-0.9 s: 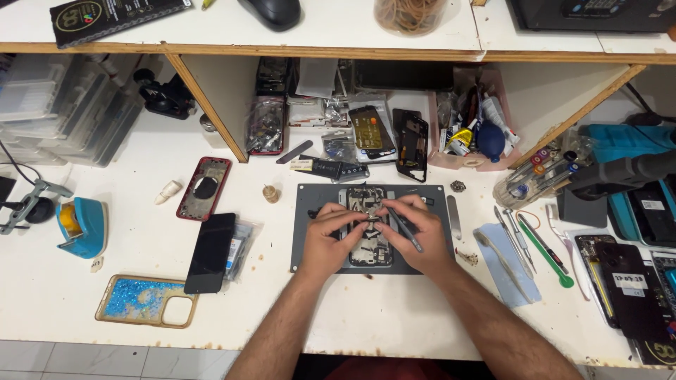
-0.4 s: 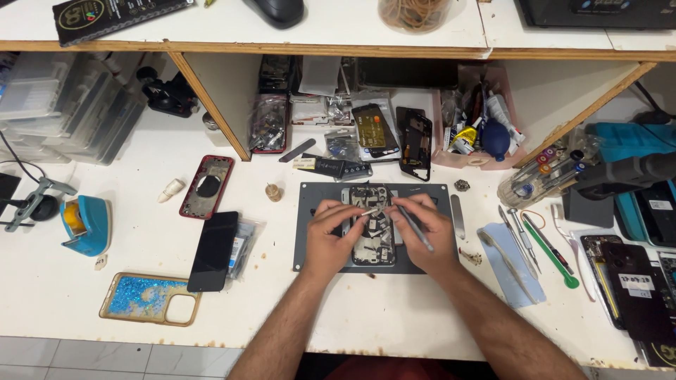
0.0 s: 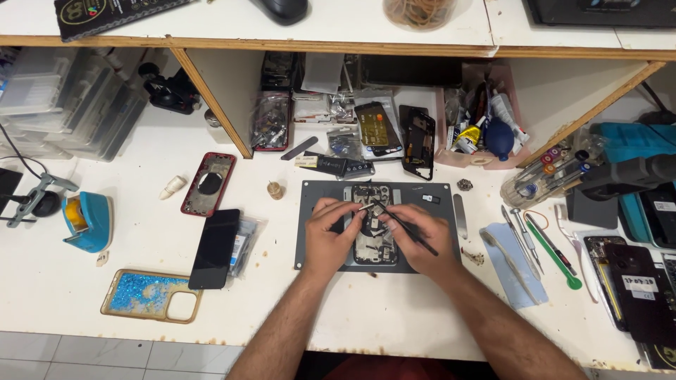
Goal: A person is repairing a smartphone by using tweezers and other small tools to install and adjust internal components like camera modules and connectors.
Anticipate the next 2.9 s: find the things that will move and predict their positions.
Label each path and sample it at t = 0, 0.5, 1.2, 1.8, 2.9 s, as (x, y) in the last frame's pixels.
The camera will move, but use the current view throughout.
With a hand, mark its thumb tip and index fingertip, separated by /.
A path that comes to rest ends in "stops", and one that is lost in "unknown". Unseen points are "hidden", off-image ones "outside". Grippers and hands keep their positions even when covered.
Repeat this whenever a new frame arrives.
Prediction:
black tweezers: (408, 229) (404, 232) (404, 234) (426, 215) (423, 217)
right hand: (387, 223)/(385, 210) (383, 224)/(381, 214) (383, 224)/(378, 215) (407, 208)/(403, 203) (405, 214)/(400, 210)

